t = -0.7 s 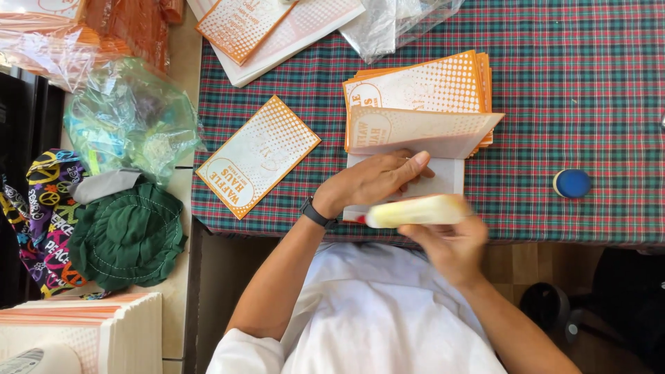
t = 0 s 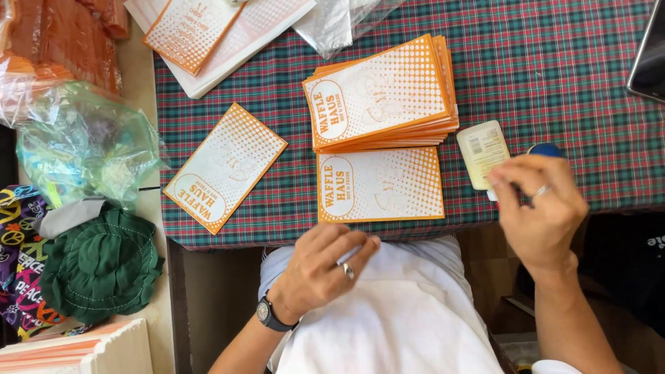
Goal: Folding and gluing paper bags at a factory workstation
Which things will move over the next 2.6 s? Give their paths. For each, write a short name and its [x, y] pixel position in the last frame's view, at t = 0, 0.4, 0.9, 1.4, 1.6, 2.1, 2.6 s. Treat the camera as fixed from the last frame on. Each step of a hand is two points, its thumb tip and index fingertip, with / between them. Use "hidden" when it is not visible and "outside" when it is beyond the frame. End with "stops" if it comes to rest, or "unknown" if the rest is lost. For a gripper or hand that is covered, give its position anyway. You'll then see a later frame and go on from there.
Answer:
left hand: [377, 242]/[374, 241] [350, 220]/[356, 214] [351, 221]/[358, 214] [350, 225]/[355, 215] [364, 220]/[350, 217] [381, 185]/[381, 150] [356, 201]/[336, 171]
right hand: [490, 170]/[495, 172] [435, 216]/[426, 218] [433, 218]/[424, 220] [435, 217]/[429, 179] [437, 216]/[431, 163] [435, 218]/[427, 158] [424, 202]/[431, 165]

